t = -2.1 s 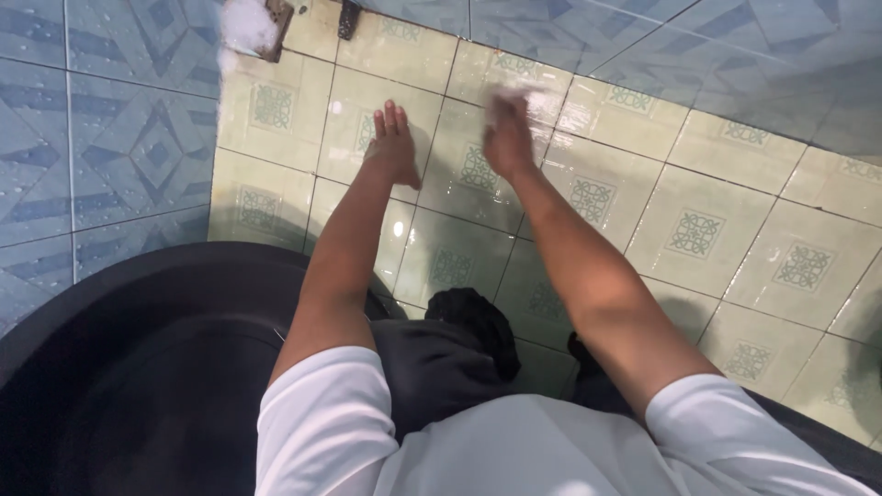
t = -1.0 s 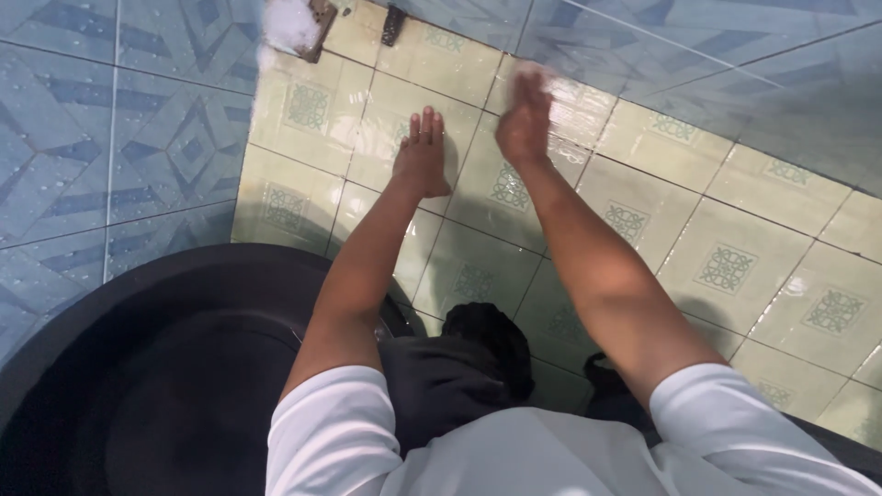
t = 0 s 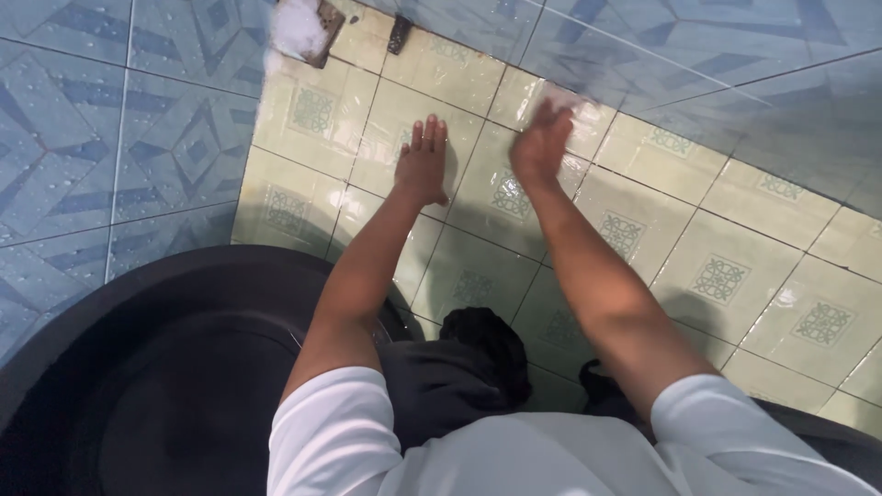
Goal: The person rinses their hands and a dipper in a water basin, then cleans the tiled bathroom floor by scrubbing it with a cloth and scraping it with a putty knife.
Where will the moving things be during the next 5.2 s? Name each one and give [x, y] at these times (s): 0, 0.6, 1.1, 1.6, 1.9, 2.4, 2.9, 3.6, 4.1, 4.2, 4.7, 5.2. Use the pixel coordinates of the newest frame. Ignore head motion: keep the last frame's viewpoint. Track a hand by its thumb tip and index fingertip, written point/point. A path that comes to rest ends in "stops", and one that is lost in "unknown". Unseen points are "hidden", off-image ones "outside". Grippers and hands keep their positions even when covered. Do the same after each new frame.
pale pink cloth: [558, 105] [569, 103] [495, 84] [558, 116] [534, 134] [382, 80] [427, 223] [392, 135] stops
square brown drain cover: [314, 33] [314, 33] [314, 33] [314, 33] [314, 33] [314, 33] [314, 33] [314, 33] [313, 43] [306, 32] [294, 21] [301, 7]
left hand: [445, 206]/[440, 122] [448, 169]/[445, 124] [468, 169]/[454, 135] [454, 169]/[453, 130] [449, 173]/[441, 114] [389, 161]/[328, 126] [375, 184]/[327, 166] [396, 185]/[347, 150] [399, 186]/[349, 148] stops
right hand: [533, 136]/[549, 100] [555, 127]/[566, 88] [459, 112]/[470, 77] [536, 143]/[551, 103] [515, 145]/[526, 124] [394, 101]/[377, 81] [438, 216]/[417, 222] [353, 35]/[365, 15] [339, 23]/[342, 14] [329, 12]/[323, 3] [317, 18]/[306, 14] [328, 6]/[326, 2]

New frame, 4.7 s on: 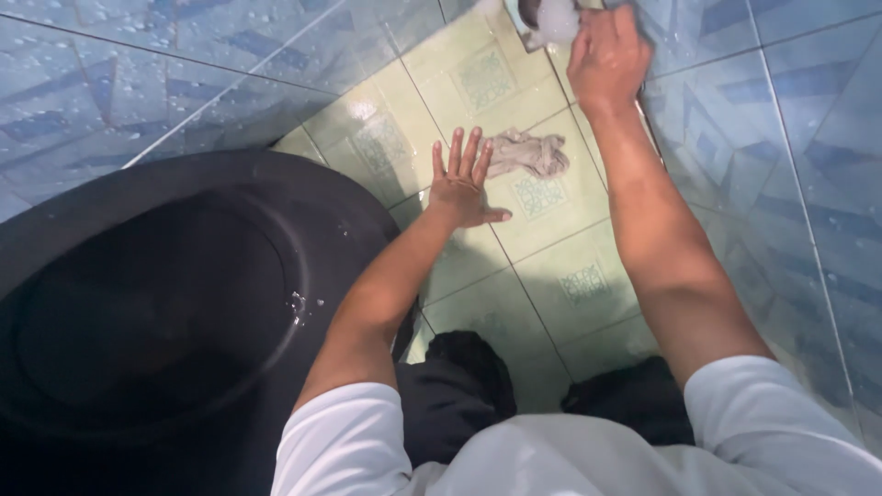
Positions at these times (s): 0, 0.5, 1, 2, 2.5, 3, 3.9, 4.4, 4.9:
pale pink cloth: [528, 153] [528, 153] [528, 153] [528, 153] [528, 153] [522, 176] [387, 111] [484, 50] [440, 66]
square brown drain cover: [579, 19] [594, 10] [595, 24] [593, 29] [497, 91] [524, 84] stops
left hand: [509, 217]/[487, 139] [508, 220]/[486, 139] [508, 220]/[487, 140] [507, 222]/[488, 141] [500, 246]/[491, 156] [500, 234]/[481, 156] [484, 194]/[422, 139] [483, 197]/[428, 124] [479, 197]/[432, 124]
right hand: [590, 26]/[587, 17] [606, 23]/[611, 21] [609, 42]/[609, 43] [616, 45]/[616, 44] [527, 112]/[530, 106] [532, 192]/[541, 168] [412, 120]/[383, 110] [496, 17]/[491, 1] [431, 123]/[411, 94]

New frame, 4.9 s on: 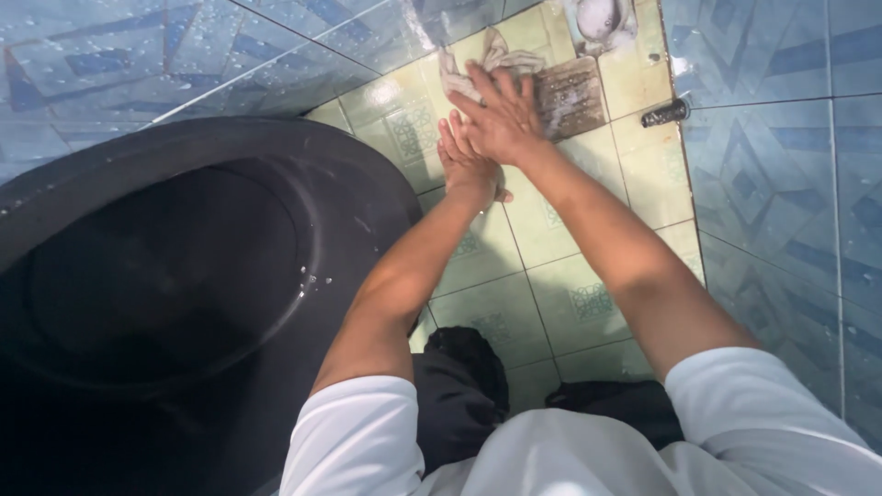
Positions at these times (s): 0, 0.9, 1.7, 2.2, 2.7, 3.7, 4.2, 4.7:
pale pink cloth: [491, 66] [687, 239] [692, 281] [671, 191] [658, 150] [646, 151] [630, 145] [630, 148]
left hand: [506, 202]/[471, 122] [506, 197]/[474, 128] [604, 243]/[626, 190] [637, 201]/[640, 125] [625, 201]/[646, 101] [611, 208]/[624, 134] [601, 212]/[613, 141] [584, 222]/[607, 147]
right hand: [473, 122]/[459, 90] [671, 240]/[701, 225] [703, 292]/[715, 280] [646, 214]/[676, 194] [627, 186]/[674, 136] [637, 185]/[663, 128] [629, 180]/[650, 124] [635, 185]/[670, 127]

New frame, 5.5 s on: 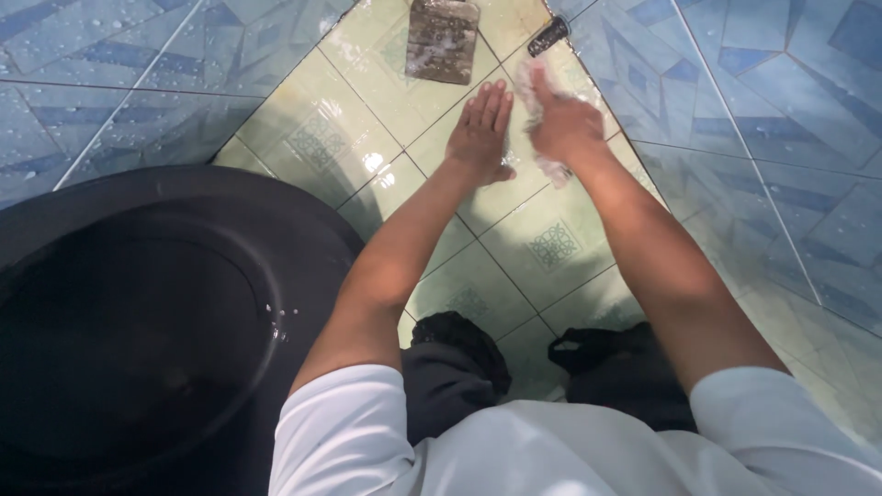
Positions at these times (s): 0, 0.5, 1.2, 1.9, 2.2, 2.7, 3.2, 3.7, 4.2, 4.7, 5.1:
pale pink cloth: [543, 94] [509, 65] [494, 48] [502, 26] [499, 28] [496, 46] [514, 103] [529, 108] [549, 138] [599, 143] [605, 140]
left hand: [512, 180]/[505, 95] [514, 188]/[496, 118] [507, 189]/[498, 112] [508, 181]/[498, 100] [506, 188]/[496, 105] [506, 188]/[495, 123] [498, 205]/[495, 148] [485, 186]/[499, 141] [511, 214]/[506, 142] [585, 122]/[599, 120] [587, 118]/[609, 116]
right hand: [536, 133]/[544, 64] [490, 73]/[545, 11] [492, 60]/outside [475, 26]/[532, 3] [474, 39]/[542, 26] [485, 78]/[540, 33] [531, 136]/[546, 72] [565, 129]/[563, 65] [539, 198]/[569, 141] [594, 146]/[603, 144] [601, 125]/[584, 134]

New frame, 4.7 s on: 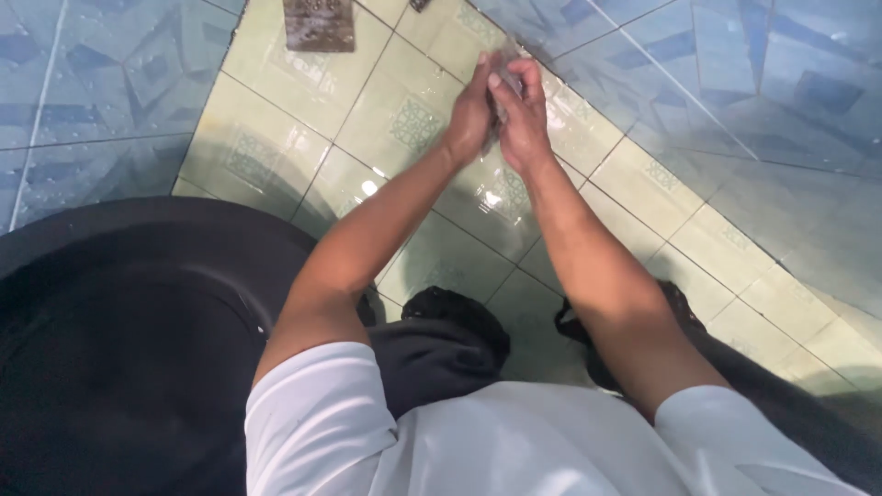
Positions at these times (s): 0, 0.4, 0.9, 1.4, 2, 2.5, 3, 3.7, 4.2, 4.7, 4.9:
pale pink cloth: [504, 79] [510, 74] [515, 111] [724, 255] [608, 136] [736, 258] [578, 122] [643, 176] [531, 106] [566, 146] [575, 158]
left hand: [480, 62]/[502, 57] [486, 59]/[511, 51] [499, 90]/[509, 82] [549, 180]/[564, 136] [507, 223]/[529, 159] [492, 202]/[517, 121] [477, 199]/[497, 111] [468, 190]/[441, 91] [464, 186]/[423, 94] stops
right hand: [498, 83]/[508, 78] [492, 58]/[484, 74] [518, 104]/[521, 94] [746, 252]/[746, 246] [576, 157]/[610, 142] [717, 252]/[752, 261] [530, 132]/[566, 117] [626, 202]/[646, 199] [468, 111]/[483, 100] [591, 151]/[598, 141] [564, 163]/[615, 152]

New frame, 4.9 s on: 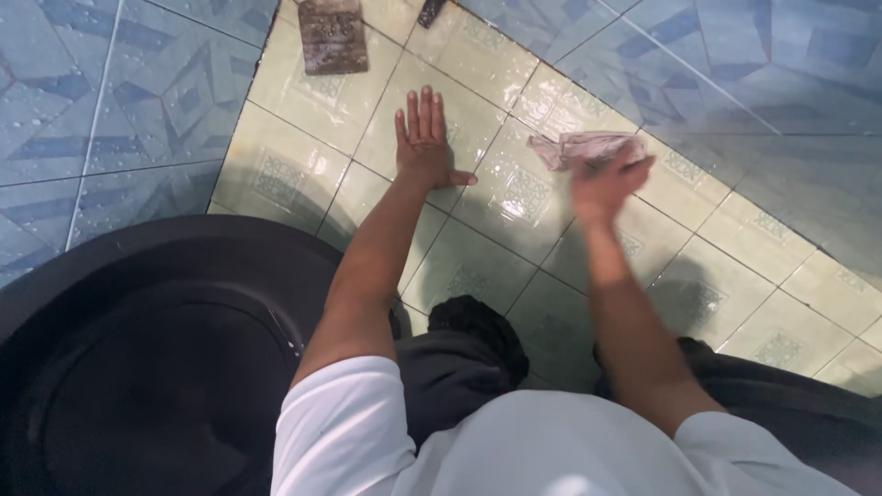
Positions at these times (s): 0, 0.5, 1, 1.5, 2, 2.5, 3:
pale pink cloth: [590, 149] [494, 81] [543, 104] [424, 94] [416, 94] stops
square brown drain cover: [332, 37] [332, 37] [332, 37] [332, 37] [332, 37] [334, 20] outside
left hand: [475, 181]/[431, 91] [472, 180]/[430, 92] [470, 182]/[428, 95] [427, 139]/[392, 101] [376, 93]/[319, 78] [367, 59]/[335, 63] [345, 20]/[298, 23]
right hand: [579, 154]/[631, 139] [474, 120]/[474, 94] [530, 130]/[532, 110] [429, 132]/[415, 116] [432, 125]/[419, 116] [426, 127]/[409, 117] [430, 127]/[412, 113]

